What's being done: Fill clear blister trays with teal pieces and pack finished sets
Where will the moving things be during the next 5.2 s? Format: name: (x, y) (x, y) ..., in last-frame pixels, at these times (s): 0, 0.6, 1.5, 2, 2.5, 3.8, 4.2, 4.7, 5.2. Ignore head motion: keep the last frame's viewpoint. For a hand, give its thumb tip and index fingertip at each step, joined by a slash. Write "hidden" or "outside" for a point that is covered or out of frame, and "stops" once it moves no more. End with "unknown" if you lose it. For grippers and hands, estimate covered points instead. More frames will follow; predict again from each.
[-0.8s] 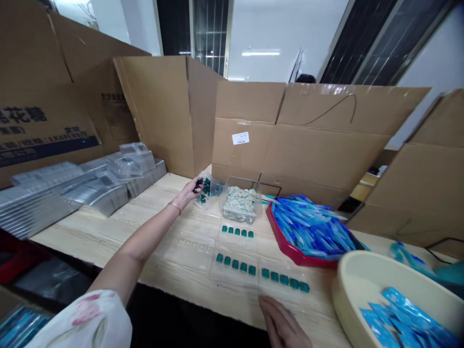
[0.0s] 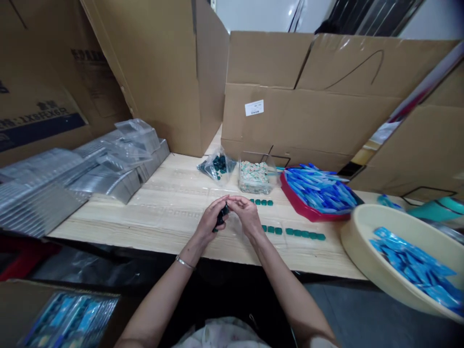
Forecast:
handful of dark teal pieces: (220, 217) (217, 225) (234, 225) (220, 218) (206, 212) (204, 202) stops
small teal piece: (226, 203) (226, 208) (243, 221) (243, 218) (245, 203) (235, 196) hidden hidden hidden
left hand: (225, 202)/(229, 196) (222, 209)/(225, 206) (244, 226)/(245, 218) (241, 223)/(242, 220) (211, 200)/(211, 197) (204, 190)/(206, 189) (205, 192)/(209, 192) (212, 195)/(212, 192) (215, 196)/(214, 196)
right hand: (229, 201)/(228, 198) (228, 212)/(228, 203) (248, 224)/(246, 219) (247, 220)/(247, 212) (248, 205)/(247, 202) (234, 197)/(232, 193) (209, 198)/(208, 196) (216, 195)/(216, 190) (216, 199)/(223, 197)

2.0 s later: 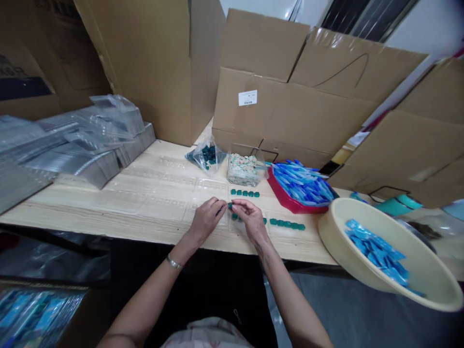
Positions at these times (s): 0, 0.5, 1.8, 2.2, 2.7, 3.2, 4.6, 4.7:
handful of dark teal pieces: (206, 205) (192, 198) (190, 189) (191, 193) (191, 192) (192, 189) (190, 195) (190, 195)
small teal piece: (230, 206) (233, 192) (223, 186) hidden hidden hidden hidden hidden
small teal piece: hidden hidden hidden (195, 183) (202, 180) (204, 181) (220, 184) (219, 185)
left hand: (228, 210)/(229, 207) (198, 185)/(198, 183) (191, 176)/(194, 176) (193, 178)/(196, 178) (199, 180)/(200, 179) (202, 182)/(201, 183) (196, 179)/(196, 182) (195, 180)/(196, 181)
right hand: (234, 207)/(234, 200) (236, 193)/(235, 190) (223, 186)/(221, 183) (196, 184)/(195, 182) (204, 180)/(203, 177) (204, 185)/(210, 183) (218, 184)/(218, 185) (218, 185)/(218, 187)

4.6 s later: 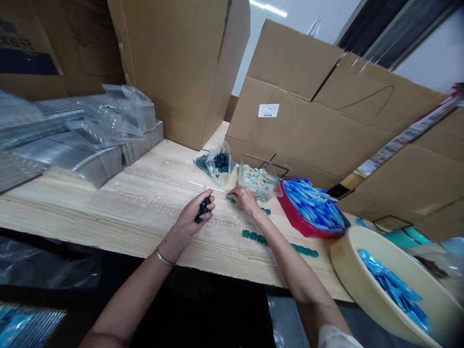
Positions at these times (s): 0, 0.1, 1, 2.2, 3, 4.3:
handful of dark teal pieces: (203, 209) (203, 209) (202, 206) (205, 200) (206, 202) (195, 201)
left hand: (212, 191)/(211, 194) (211, 191)/(211, 193) (203, 188)/(210, 191) (216, 196)/(216, 192) (217, 198)/(215, 197) (196, 184)/(200, 185)
right hand: (229, 196)/(228, 197) (228, 197)/(227, 199) (217, 190)/(215, 192) (222, 195)/(218, 185) (222, 195)/(221, 191) (222, 198)/(221, 202)

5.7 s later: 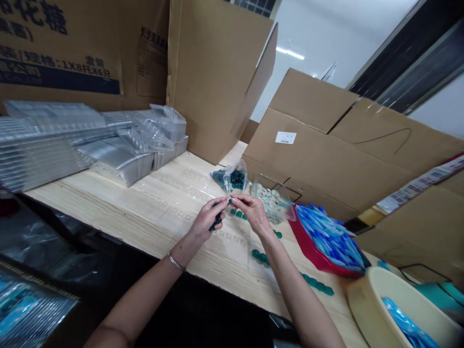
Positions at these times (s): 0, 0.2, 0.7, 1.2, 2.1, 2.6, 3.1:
handful of dark teal pieces: (216, 218) (216, 208) (220, 210) (223, 211) (214, 204) (210, 213) (210, 211)
small teal piece: (230, 200) (227, 201) (231, 203) (234, 206) (239, 202) (232, 219) (230, 211)
left hand: (226, 202)/(227, 199) (229, 204)/(227, 201) (230, 208)/(231, 206) (233, 212)/(233, 205) (227, 203)/(225, 203) (220, 196)/(219, 198) (219, 196)/(217, 197)
right hand: (233, 200)/(231, 197) (230, 202)/(227, 197) (235, 206)/(231, 201) (239, 209)/(234, 203) (237, 207)/(238, 202) (235, 208)/(231, 208) (229, 212)/(229, 212)

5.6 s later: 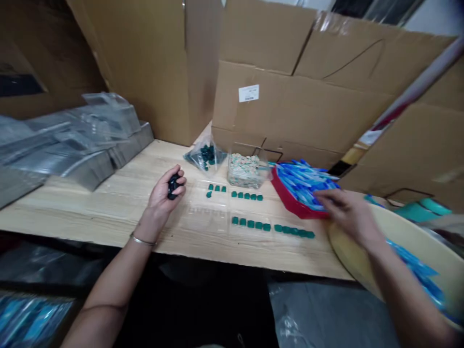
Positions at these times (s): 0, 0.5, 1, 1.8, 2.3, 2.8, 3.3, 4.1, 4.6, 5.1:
handful of dark teal pieces: (173, 186) (158, 191) (180, 191) (172, 188) (159, 194) (162, 188) (163, 191) (164, 183) (166, 184) (171, 184)
small teal piece: (209, 194) (208, 194) (193, 185) (186, 182) (205, 186) (204, 186) (200, 187) (193, 187) stops
small teal piece: hidden hidden hidden hidden hidden hidden (161, 179) (175, 175) (173, 177) (177, 180)
left hand: (180, 169)/(178, 170) (166, 171)/(165, 172) (192, 189)/(196, 189) (182, 180)/(185, 184) (165, 172)/(168, 176) (162, 169)/(169, 172) (158, 170)/(170, 174) (171, 174)/(177, 174) (176, 180)/(179, 176) (177, 182)/(180, 178)
right hand: (322, 202)/(317, 198) (210, 196)/(207, 197) (196, 187)/(199, 191) (188, 187)/(182, 181) (205, 184)/(205, 186) (204, 185)/(206, 189) (164, 180)/(161, 179) (176, 175)/(179, 175) (177, 180)/(171, 178) (179, 181)/(174, 180)

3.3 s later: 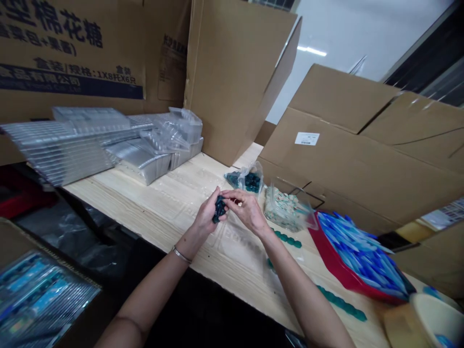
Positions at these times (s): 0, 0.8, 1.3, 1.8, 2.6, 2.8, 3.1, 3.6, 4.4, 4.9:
handful of dark teal pieces: (218, 208) (222, 201) (223, 202) (223, 202) (211, 203) (212, 204) (212, 203) (208, 203) (218, 207) (203, 199)
small teal piece: (221, 197) (235, 197) (233, 199) (233, 202) (239, 206) (237, 210) stops
small teal piece: hidden hidden hidden hidden hidden hidden hidden (212, 209) (234, 201) (230, 199)
left hand: (220, 187)/(227, 194) (235, 197)/(234, 196) (235, 202)/(236, 198) (231, 202)/(233, 199) (223, 189)/(222, 188) (221, 188)/(221, 187) (214, 187)/(217, 188) (208, 185)/(208, 190) (231, 198)/(230, 200) (211, 184)/(209, 183)
right hand: (225, 199)/(222, 197) (237, 197)/(236, 197) (237, 203)/(231, 199) (238, 204)/(232, 201) (240, 205)/(238, 205) (237, 207)/(234, 208) (235, 208)/(234, 207) (214, 213)/(212, 206) (236, 202)/(236, 196) (231, 199)/(230, 197)

